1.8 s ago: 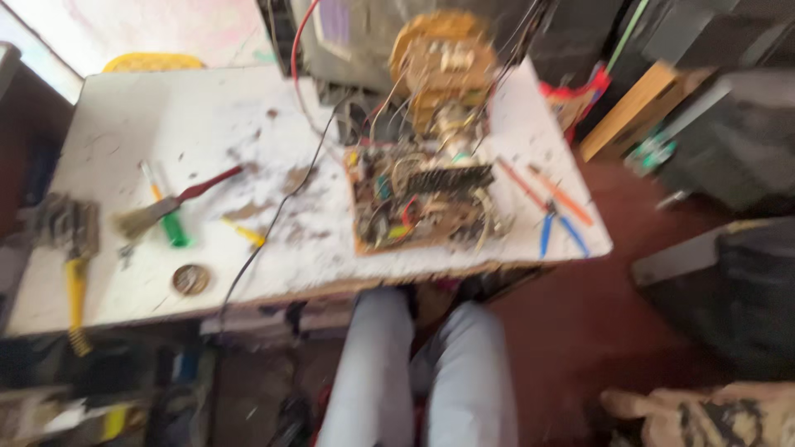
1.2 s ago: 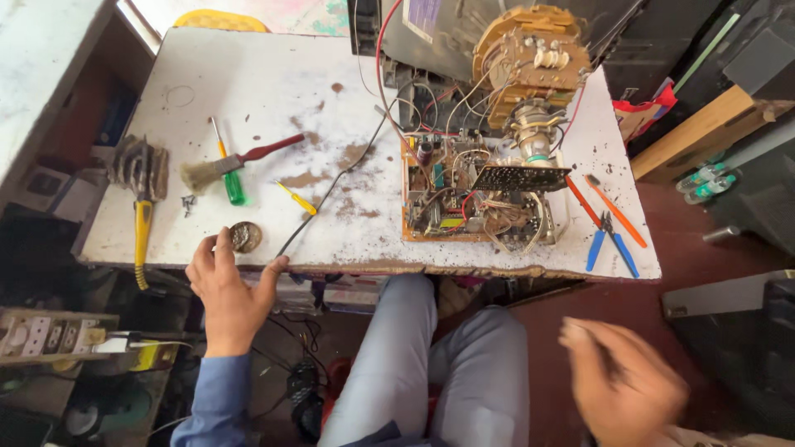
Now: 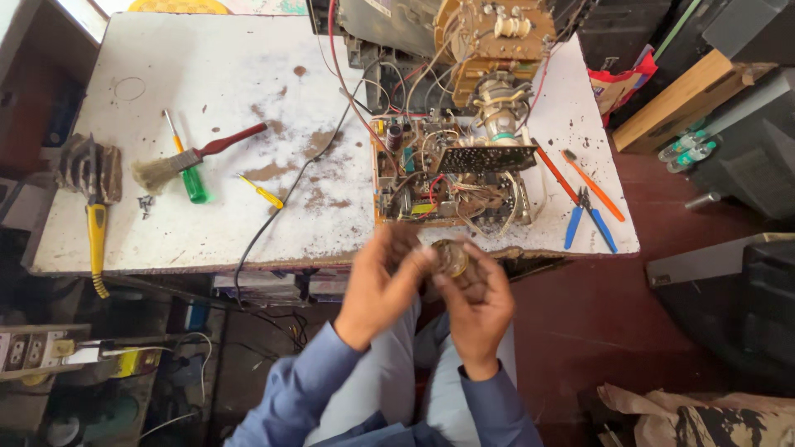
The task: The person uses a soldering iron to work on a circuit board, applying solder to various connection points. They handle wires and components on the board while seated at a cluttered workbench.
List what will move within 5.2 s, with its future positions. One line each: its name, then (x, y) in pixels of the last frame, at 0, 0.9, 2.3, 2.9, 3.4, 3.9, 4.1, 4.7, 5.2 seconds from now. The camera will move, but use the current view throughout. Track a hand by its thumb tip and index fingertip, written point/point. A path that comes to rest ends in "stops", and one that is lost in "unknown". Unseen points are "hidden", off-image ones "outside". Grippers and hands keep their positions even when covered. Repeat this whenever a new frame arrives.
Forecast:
small round flux tin: (448, 258) (480, 233) (479, 234) (353, 268) (310, 216) (318, 210) stops
yellow-handled soldering iron: (96, 223) (96, 223) (96, 223) (96, 223) (93, 231) (248, 303) (372, 337) outside (502, 312)
left hand: (428, 249)/(419, 228) (461, 225)/(463, 213) (462, 223)/(465, 211) (317, 227)/(298, 196) (103, 255)/(77, 257) (255, 338)/(238, 356) (358, 381)/(352, 384) (402, 204)/(423, 181) (423, 227)/(416, 209)
right hand: (444, 277)/(469, 247) (468, 254)/(498, 223) (464, 253)/(500, 225) (346, 280)/(361, 244) (302, 229)/(322, 193) (287, 341)/(277, 310) (363, 355)/(376, 344) (636, 389)/(621, 377) (517, 311)/(510, 311)

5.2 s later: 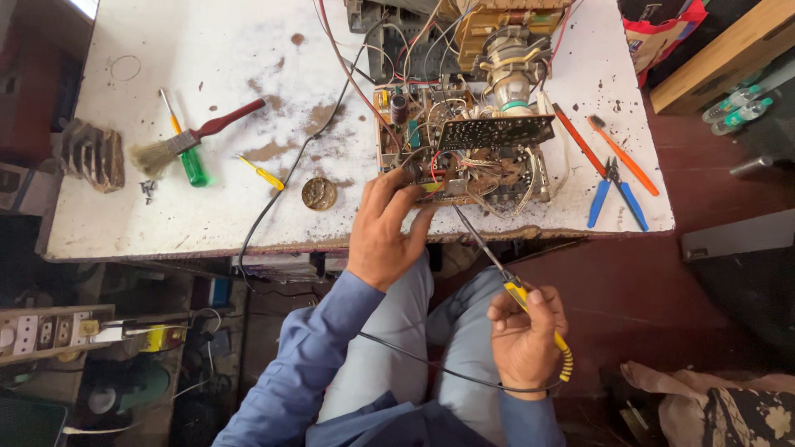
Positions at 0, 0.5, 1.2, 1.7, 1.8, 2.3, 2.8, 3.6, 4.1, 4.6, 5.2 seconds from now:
yellow-handled soldering iron: (519, 296) (505, 285) (500, 280) (500, 279) (501, 279) (500, 278) (498, 275) (514, 286) (538, 301) (551, 311) (524, 320)
short red wire: (434, 166) (434, 166) (434, 166) (434, 166) (434, 166) (434, 166) (434, 166) (434, 166) (434, 166) (457, 167) (456, 166)
left hand: (429, 208)/(420, 189) (422, 206)/(414, 202) (426, 212)/(429, 196) (431, 215)/(434, 201) (432, 214)/(433, 200) (422, 209)/(422, 190) (360, 237)/(354, 231) (186, 213)/(185, 206) (376, 175)/(409, 155) (429, 192)/(446, 186) (456, 195)/(453, 184)
right hand: (537, 294)/(528, 294) (522, 284)/(517, 289) (519, 276)/(510, 285) (516, 275)/(504, 282) (517, 274)/(504, 282) (517, 271)/(500, 277) (513, 268)/(497, 278) (529, 279)/(515, 285) (555, 296)/(540, 305) (576, 310)/(562, 305) (521, 328)/(536, 318)

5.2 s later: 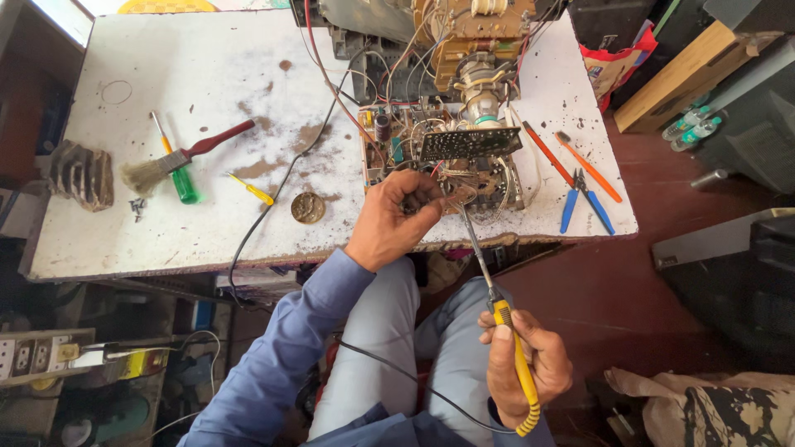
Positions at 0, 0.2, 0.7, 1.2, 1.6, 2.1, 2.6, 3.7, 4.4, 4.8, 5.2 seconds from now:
yellow-handled soldering iron: (504, 320) (500, 317) (499, 315) (499, 316) (502, 316) (506, 318) (500, 316) (502, 319) (629, 201) (614, 153) (712, 231)
blue-handled wire cutters: (581, 199) (581, 199) (581, 199) (581, 199) (581, 199) (581, 199) (581, 199) (581, 199) (593, 188) (574, 141) (575, 141)
orange toothbrush: (590, 168) (590, 168) (590, 168) (590, 168) (590, 168) (590, 168) (590, 168) (590, 168) (590, 168) (581, 133) (593, 134)
red-orange hacksaw blade: (548, 154) (548, 154) (548, 154) (548, 154) (548, 154) (548, 154) (548, 154) (548, 154) (548, 154) (530, 124) (530, 119)
right hand: (502, 328)/(515, 318) (500, 326)/(511, 314) (500, 322)/(507, 313) (502, 324)/(510, 314) (501, 323)/(510, 312) (509, 325)/(515, 315) (501, 323)/(507, 313) (511, 328)/(520, 313) (577, 214)/(611, 195) (571, 173)/(599, 152) (727, 238)/(725, 219)

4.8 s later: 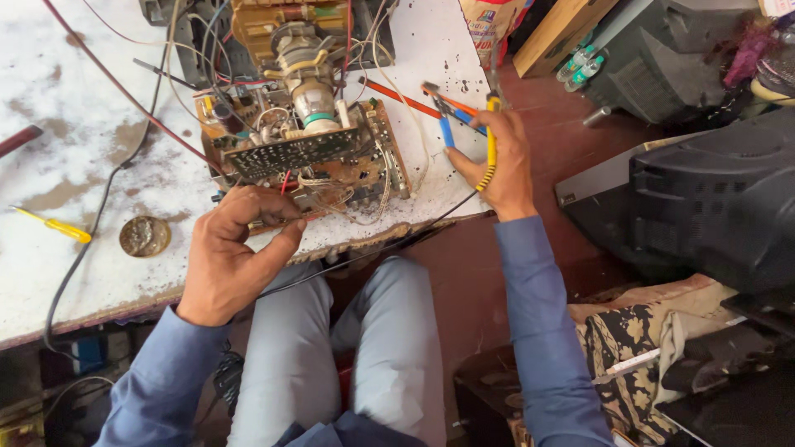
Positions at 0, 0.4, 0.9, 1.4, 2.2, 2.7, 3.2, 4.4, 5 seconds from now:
yellow-handled soldering iron: (492, 124) (587, 204) (599, 272) (566, 258) (558, 264) (560, 266) (513, 254) (497, 279) (504, 279)
right hand: (453, 150)/(478, 125) (600, 211)/(598, 190) (617, 272)/(604, 255) (568, 257)/(569, 250) (562, 263)/(561, 259) (564, 264)/(564, 261) (518, 253)/(517, 248) (500, 277)/(500, 273) (511, 278)/(510, 274)

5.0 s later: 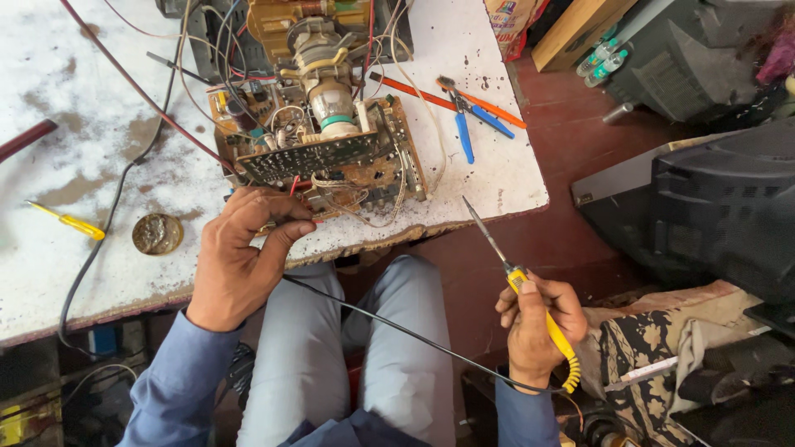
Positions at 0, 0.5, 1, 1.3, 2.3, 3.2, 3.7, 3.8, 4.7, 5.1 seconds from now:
small round flux tin: (158, 233) (158, 233) (158, 233) (158, 233) (158, 233) (343, 279) (390, 270) (390, 270) (380, 275) (369, 264)
yellow-handled soldering iron: (520, 284) (522, 292) (540, 297) (509, 297) (427, 281) (393, 306) (439, 294) (440, 292) (434, 290) (423, 277)
left hand: (307, 224)/(300, 216) (309, 227)/(303, 219) (301, 225)/(295, 213) (306, 228)/(299, 221) (278, 241)/(259, 215) (350, 317)/(293, 247) (282, 194)/(279, 167) (299, 181)/(294, 154) (301, 189)/(299, 162) (314, 236)/(314, 216)
right hand: (528, 284)/(527, 279) (530, 292)/(530, 287) (546, 306)/(557, 278) (508, 321)/(494, 296) (398, 284)/(407, 277) (332, 322)/(375, 309) (370, 301)/(424, 291) (370, 301)/(425, 290) (363, 302)/(416, 290) (348, 286)/(401, 278)

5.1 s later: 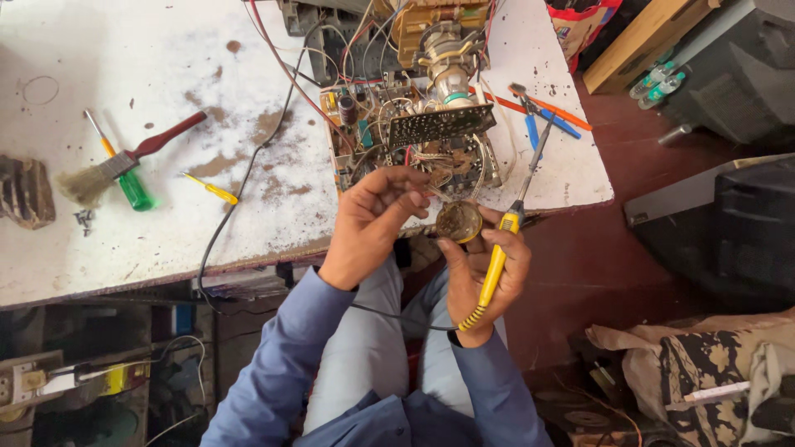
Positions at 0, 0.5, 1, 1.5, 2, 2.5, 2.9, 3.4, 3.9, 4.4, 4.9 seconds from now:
small round flux tin: (458, 222) (457, 212) (453, 211) (449, 210) (450, 212) (431, 268) (309, 274) (249, 252) (183, 229) stops
yellow-handled soldering iron: (507, 232) (501, 227) (496, 224) (493, 226) (496, 226) (483, 279) (440, 295) (579, 298) (589, 307) (506, 307) (488, 307)
short red wire: (409, 159) (412, 162) (412, 160) (414, 160) (410, 160) (393, 172) (393, 172) (393, 172) (403, 159) stops
left hand: (416, 196)/(418, 180) (426, 198)/(435, 188) (432, 196)/(435, 185) (434, 194)/(435, 184) (428, 193)/(430, 183) (413, 278)/(375, 222) (323, 286)/(301, 256) (211, 239)/(180, 211) (393, 183)/(406, 172) (407, 197)/(412, 186) (416, 193)/(408, 181)
right hand: (440, 241)/(488, 231) (436, 230)/(480, 224) (433, 228)/(474, 223) (431, 230)/(469, 224) (432, 230)/(473, 226) (415, 287)/(462, 279) (383, 315)/(422, 297) (595, 318)/(579, 280) (607, 319)/(591, 299) (503, 304)/(516, 296) (485, 301)/(498, 292)

